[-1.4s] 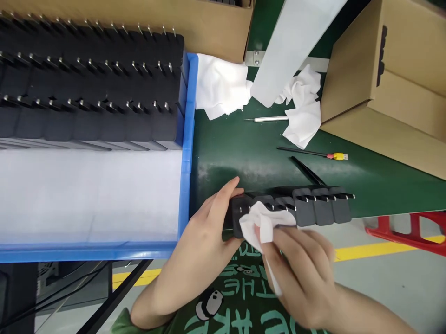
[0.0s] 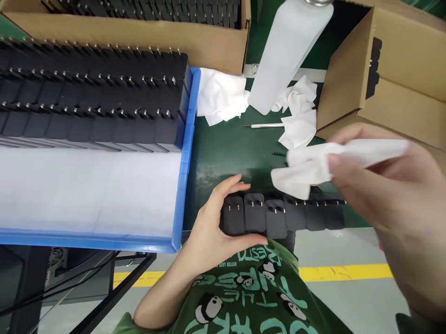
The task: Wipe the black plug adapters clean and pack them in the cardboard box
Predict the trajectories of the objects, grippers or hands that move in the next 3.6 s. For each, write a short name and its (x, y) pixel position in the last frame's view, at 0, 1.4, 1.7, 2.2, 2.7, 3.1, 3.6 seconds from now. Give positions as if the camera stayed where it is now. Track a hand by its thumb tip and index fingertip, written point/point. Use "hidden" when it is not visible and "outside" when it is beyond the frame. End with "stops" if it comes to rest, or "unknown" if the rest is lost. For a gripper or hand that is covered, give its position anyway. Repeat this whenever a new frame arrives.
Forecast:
white wiping cloth: (324, 162) (260, 192) (254, 191) (267, 189) (296, 185) (320, 164) (285, 276)
bunch of three black plug adapters: (255, 214) (254, 216) (254, 216) (254, 214) (265, 217) (259, 217) (260, 214)
left hand: (264, 241)/(241, 176) (244, 225)/(227, 164) (242, 224)/(229, 165) (249, 225)/(230, 165) (279, 236)/(271, 189) (278, 230)/(269, 193) (255, 216)/(268, 197)
right hand: (326, 152)/(322, 158) (257, 188)/(268, 196) (248, 190)/(265, 193) (261, 193)/(283, 187) (284, 193)/(302, 193) (300, 182)/(308, 189) (289, 253)/(266, 233)

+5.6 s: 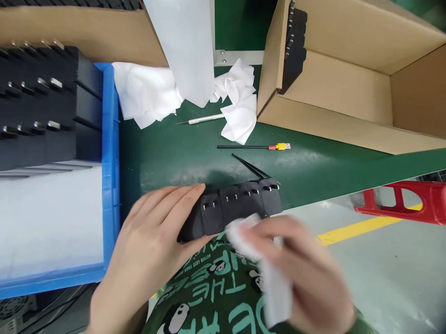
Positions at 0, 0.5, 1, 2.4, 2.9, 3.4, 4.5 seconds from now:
white wiping cloth: (272, 274) (284, 264) (345, 157) (236, 193) (208, 205) hidden (283, 206)
left hand: (211, 220)/(206, 191) (229, 211)/(230, 186) (266, 265)/(274, 241) (260, 232)/(275, 211) (256, 229)/(274, 210) (259, 228)/(274, 212) (173, 242)/(154, 195)
right hand: (260, 251)/(236, 231) (245, 246)/(231, 214) (319, 160)/(303, 142) (210, 190)/(217, 202) (196, 199)/(211, 210) unknown

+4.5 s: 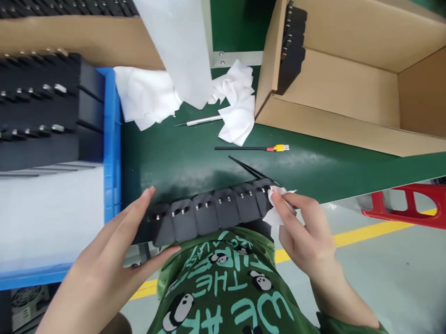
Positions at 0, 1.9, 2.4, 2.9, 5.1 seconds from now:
white wiping cloth: (276, 209) hidden (312, 225) (143, 247) (162, 178)
bunch of three black plug adapters: (183, 221) (164, 231) (172, 213) (136, 247) (96, 219)
left hand: (167, 241)/(148, 196) (177, 256)/(137, 203) (181, 240)/(162, 195) (15, 261)/(158, 200) unknown

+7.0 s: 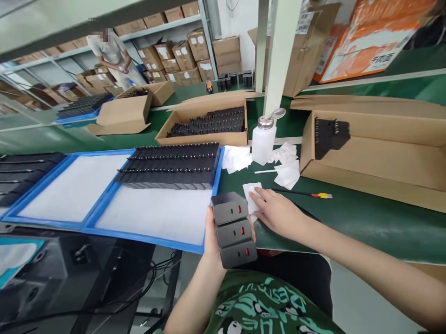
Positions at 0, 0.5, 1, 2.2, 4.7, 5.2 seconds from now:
white wiping cloth: (252, 196) (228, 219) (251, 254) (281, 211) stops
bunch of three black plug adapters: (233, 231) (228, 239) (228, 232) (362, 149) (332, 169) (335, 162)
left hand: (214, 206)/(241, 208) (213, 204)/(234, 207) (212, 205)/(236, 213) (296, 197)/(287, 173) unknown
right hand: (259, 206)/(252, 196) (248, 224)/(227, 218) (265, 258)/(242, 249) (365, 159)/(372, 130) (324, 151)/(319, 145) unknown

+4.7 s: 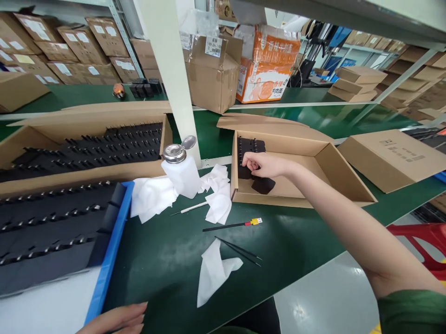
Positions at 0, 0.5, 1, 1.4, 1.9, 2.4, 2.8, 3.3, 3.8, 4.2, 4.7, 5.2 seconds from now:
white wiping cloth: (215, 269) (215, 269) (215, 269) (215, 269) (215, 269) (215, 269) (215, 269) (215, 269) (231, 224) (235, 254) (190, 155) (193, 152)
bunch of three black plug adapters: (64, 260) (64, 260) (64, 260) (69, 253) (34, 282) outside (224, 296) (217, 303) stops

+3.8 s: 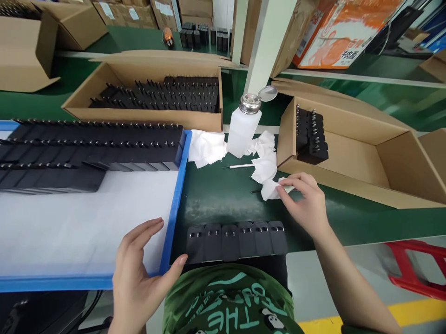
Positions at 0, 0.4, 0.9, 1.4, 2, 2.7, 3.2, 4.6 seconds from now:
white wiping cloth: (272, 188) (291, 208) (262, 108) (263, 106) (268, 104) (267, 101) (266, 99) hidden
left hand: (177, 245)/(162, 223) (174, 245)/(167, 229) (169, 246)/(167, 231) (167, 247)/(165, 234) (168, 255)/(161, 235) (198, 262)/(186, 222) (196, 258)/(186, 221) (197, 254)/(196, 218)
right hand: (279, 186)/(279, 187) (295, 194)/(306, 200) (249, 94)/(250, 100) (262, 108)/(242, 106) (258, 106)/(247, 97) unknown

